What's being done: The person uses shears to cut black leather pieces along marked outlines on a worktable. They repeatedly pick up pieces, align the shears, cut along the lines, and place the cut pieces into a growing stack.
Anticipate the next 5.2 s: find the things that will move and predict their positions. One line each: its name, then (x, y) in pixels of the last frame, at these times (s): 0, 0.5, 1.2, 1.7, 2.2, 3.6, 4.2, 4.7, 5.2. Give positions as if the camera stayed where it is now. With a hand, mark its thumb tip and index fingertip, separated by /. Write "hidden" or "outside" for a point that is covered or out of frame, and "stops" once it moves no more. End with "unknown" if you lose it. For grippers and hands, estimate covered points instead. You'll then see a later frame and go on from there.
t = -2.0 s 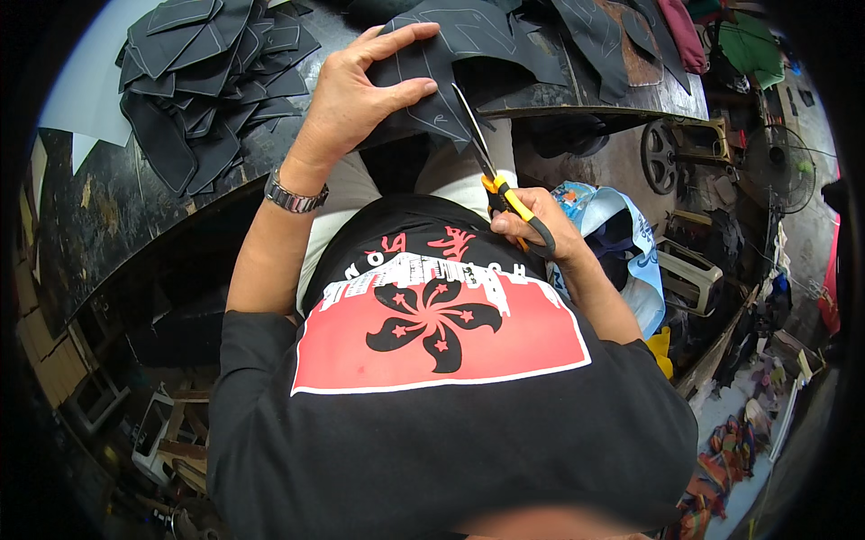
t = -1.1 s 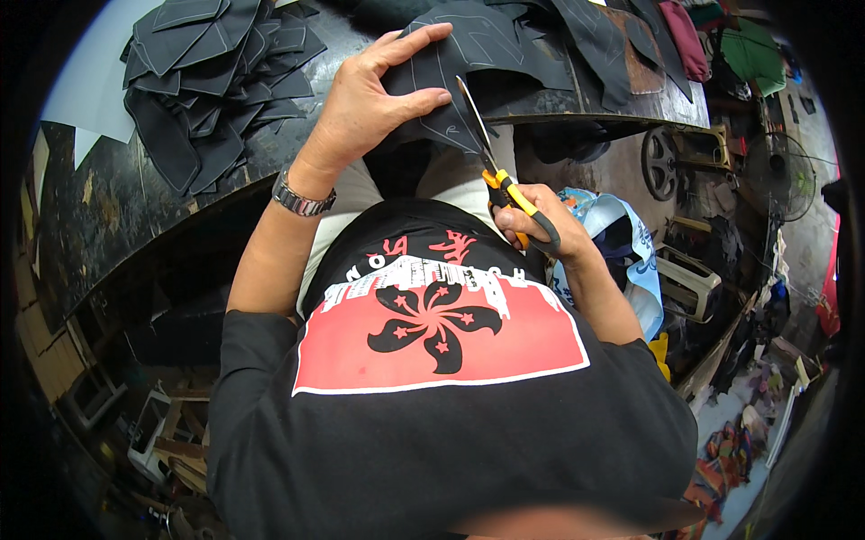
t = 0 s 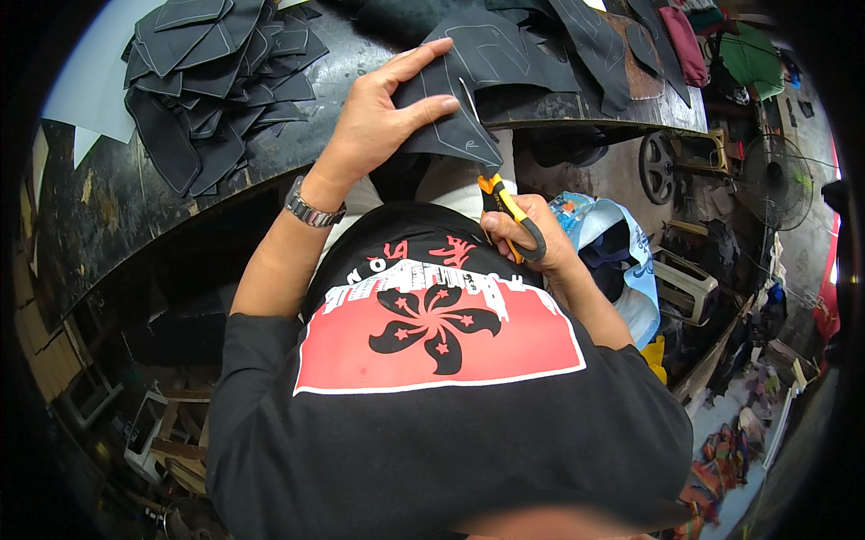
yellow and black shears: (491, 181) (490, 182) (485, 180) (490, 181) (482, 179) (470, 109) (475, 131) (448, 154) (443, 157)
angular black leather piece marked R: (446, 111) (441, 120) (449, 120) (450, 131) (448, 129) (373, 159) (351, 57) (361, 50) (370, 63)
black leather piece with U-shaped outline: (500, 55) (499, 59) (493, 56) (494, 58) (487, 57) (463, 77) stops
left hand: (450, 109)/(447, 48) (446, 114)/(444, 51) (453, 118)/(439, 55) (454, 126)/(452, 88) (445, 120)/(446, 86) (375, 146)/(393, 100) (358, 69)/(319, 27) (382, 75)/(366, 21) (402, 103)/(388, 38)
right hand: (478, 217)/(487, 231) (482, 198)/(489, 224) (465, 196)/(479, 222) (463, 191)/(474, 218) (457, 195)/(475, 222) (481, 148)/(508, 148) (476, 165)/(471, 185) (441, 194)/(445, 198) (438, 199)/(441, 202)

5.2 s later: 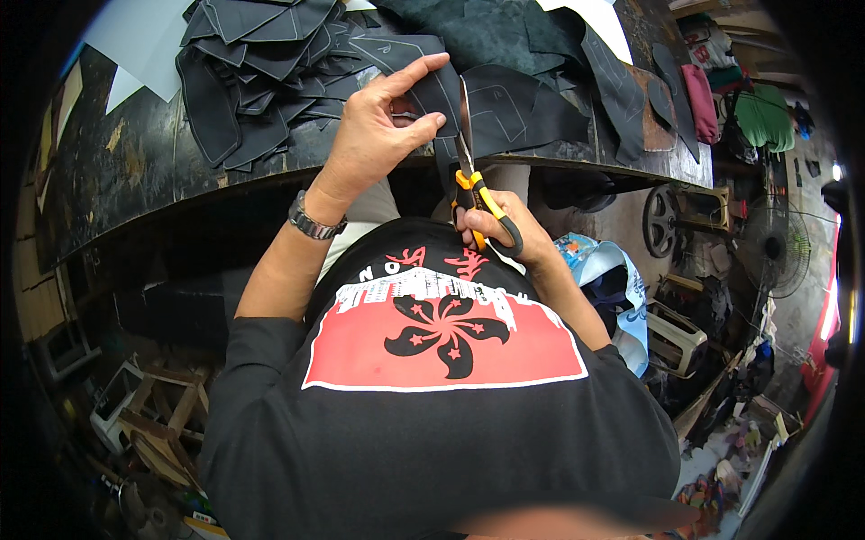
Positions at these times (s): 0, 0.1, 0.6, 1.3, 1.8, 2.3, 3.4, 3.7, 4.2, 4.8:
angular black leather piece marked R: (422, 81) (423, 85) (419, 82) (416, 83) (420, 91) (423, 97) (433, 107) (413, 114) stops
left hand: (444, 123)/(442, 62) (445, 124)/(444, 63) (445, 122)/(437, 59) (440, 120)/(430, 52) (448, 140)/(430, 57) (438, 121)/(427, 66) (443, 127)/(441, 78) (416, 109)/(415, 78) (418, 120)/(419, 79) (414, 119)/(416, 78)
right hand: (460, 218)/(460, 222) (455, 215)/(457, 220) (452, 213)/(457, 223) (449, 221)/(459, 231) (452, 200)/(466, 220) (449, 201)/(462, 216) (449, 195)/(463, 214) (447, 204)/(454, 218) (441, 208)/(450, 220) (442, 212)/(459, 223)

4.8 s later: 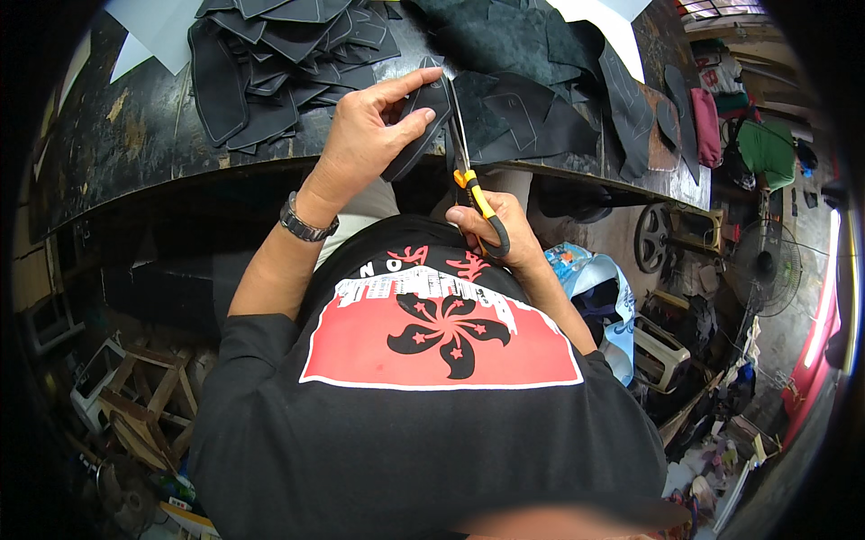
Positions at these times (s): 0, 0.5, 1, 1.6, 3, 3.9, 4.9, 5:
yellow and black shears: (466, 178) (464, 179) (471, 174) (470, 174) (599, 95) (596, 90) stops
angular black leather piece marked R: (427, 111) (429, 109) (443, 131) (443, 129) (386, 48) outside stops
black leather offcut: hidden hidden hidden hidden (465, 110) (467, 93) (418, 96) (413, 62)
left hand: (429, 117)/(435, 75) (425, 117)/(433, 79) (441, 142)/(452, 98) (437, 139)/(450, 97) (387, 51)/(393, 20) (470, 165)/(498, 114) (419, 89)/(418, 59) (426, 78)/(441, 22)
right hand: (446, 213)/(462, 225) (444, 209)/(456, 224) (456, 202)/(460, 218) (451, 203)/(460, 220) (565, 90)/(562, 98) stops

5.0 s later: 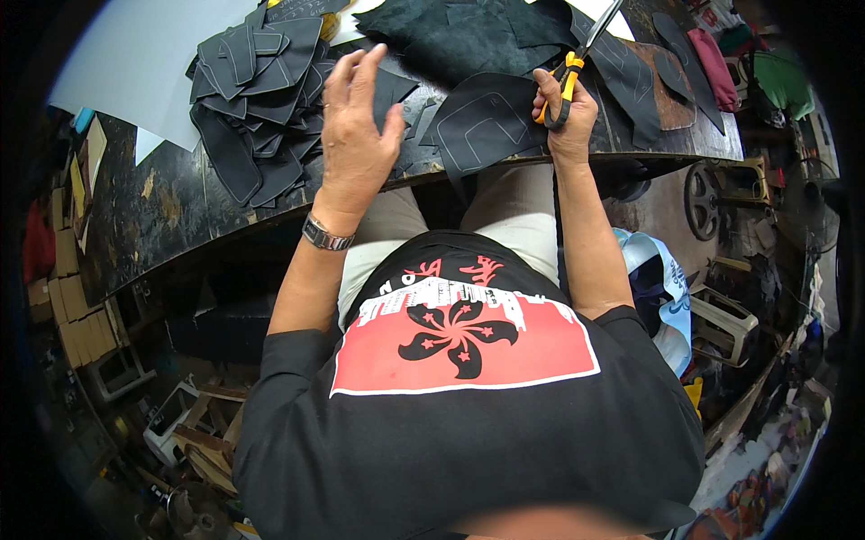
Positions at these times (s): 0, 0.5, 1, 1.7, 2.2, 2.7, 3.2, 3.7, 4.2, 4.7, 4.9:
yellow and black shears: (573, 62) (573, 63) (574, 64) (561, 143) (491, 178) (506, 185) (498, 172) (502, 175) (503, 177) (507, 165) (508, 172)
black leather piece with U-shaped outline: (487, 121) (499, 126) (501, 133) (421, 76) (429, 93) (416, 77) (427, 73) (433, 73) (429, 69) (435, 75) (434, 77)
black leather offcut: (389, 92) (355, 107) stops
left hand: (401, 105)/(390, 52) (476, 146)/(476, 121) (495, 151)/(503, 132) (437, 107)/(424, 69) (440, 120)/(416, 62) (437, 104)/(379, 37) (458, 112)/(451, 75) (467, 117)/(451, 67) (461, 109)/(441, 61) (468, 120)/(449, 68) (469, 122)/(449, 69)
right hand: (538, 71)/(540, 82) (537, 72)/(540, 81) (538, 72)/(541, 82) (530, 169)/(531, 169) (480, 214)/(481, 213) (487, 229)/(491, 222) (484, 207)/(482, 214) (484, 209)/(489, 209) (482, 212)/(491, 223) (487, 193)/(495, 208) (487, 203)/(497, 218)

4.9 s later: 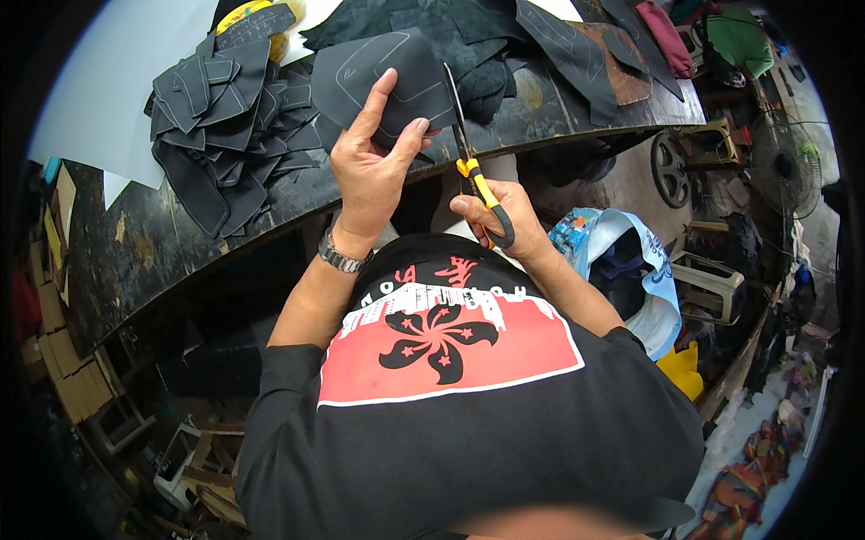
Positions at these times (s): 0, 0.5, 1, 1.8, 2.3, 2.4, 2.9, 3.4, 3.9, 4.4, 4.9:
yellow and black shears: (469, 167) (477, 182) (468, 211) (470, 208) (472, 212) (470, 215) (454, 208) (452, 205) (448, 197) stops
black leather piece with U-shaped outline: (383, 84) (383, 89) (391, 136) (384, 132) (380, 133) (373, 137) (387, 142) (384, 139) (396, 129) (397, 116) (397, 117)
left hand: (424, 124)/(397, 74) (405, 128)/(392, 88) (392, 180)/(396, 117) (389, 173)/(387, 101) (376, 174)/(380, 108) (371, 175)/(376, 106) (383, 179)/(387, 101) (377, 165)/(387, 96) (390, 161)/(382, 86) (407, 150)/(369, 85) (403, 144)/(371, 87)
right hand: (452, 201)/(465, 215) (474, 215)/(482, 228) (479, 251)/(487, 243) (477, 246)/(492, 241) (477, 253)/(496, 245) (476, 253)/(494, 245) (460, 245)/(475, 242) (460, 239)/(475, 246) (460, 225)/(476, 242) (449, 222)/(456, 237) (438, 225)/(456, 237)

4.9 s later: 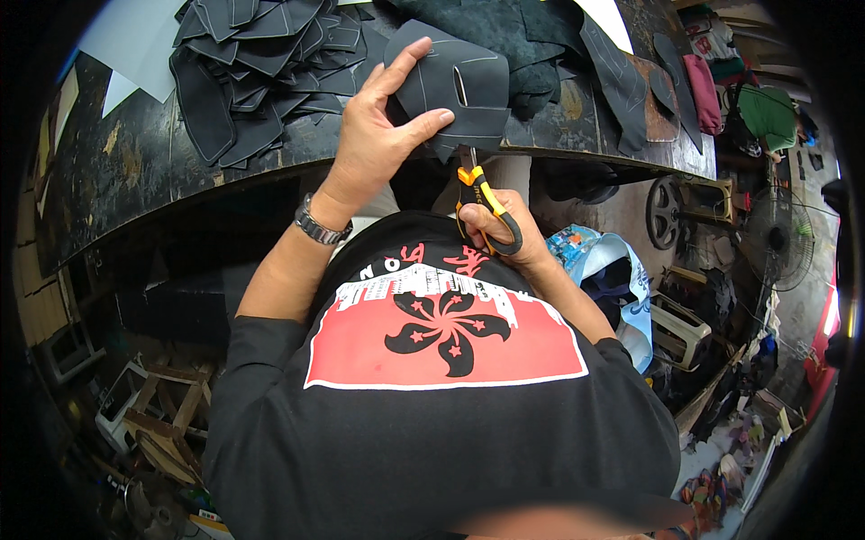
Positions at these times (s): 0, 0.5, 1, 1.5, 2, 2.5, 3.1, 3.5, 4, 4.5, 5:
yellow and black shears: (472, 175) (481, 166) (481, 173) (477, 167) (474, 167) (477, 165) (467, 159) (466, 157) (478, 162) (478, 161) (484, 165)
black leather piece with U-shaped outline: (449, 86) (450, 95) (449, 104) (451, 99) (448, 92) (444, 77) (440, 80) (441, 81) (446, 89) (439, 89) (445, 95)
left hand: (446, 115)/(432, 49) (451, 115)/(446, 35) (434, 100)/(446, 51) (443, 110)/(455, 41) (445, 104)/(449, 30) (454, 105)/(442, 39) (451, 111)/(426, 51) (451, 110)/(422, 49) (451, 116)/(440, 63) (447, 116)/(433, 63) (454, 115)/(443, 67)
right hand: (456, 206)/(468, 223) (467, 193)/(468, 212) (459, 200)/(469, 217) (468, 195)/(470, 213) (469, 194)/(467, 216) (475, 183)/(465, 209) (458, 185)/(452, 203) (448, 187)/(450, 202) (457, 168)/(454, 178) (451, 171)/(456, 183) (454, 169)/(460, 182)

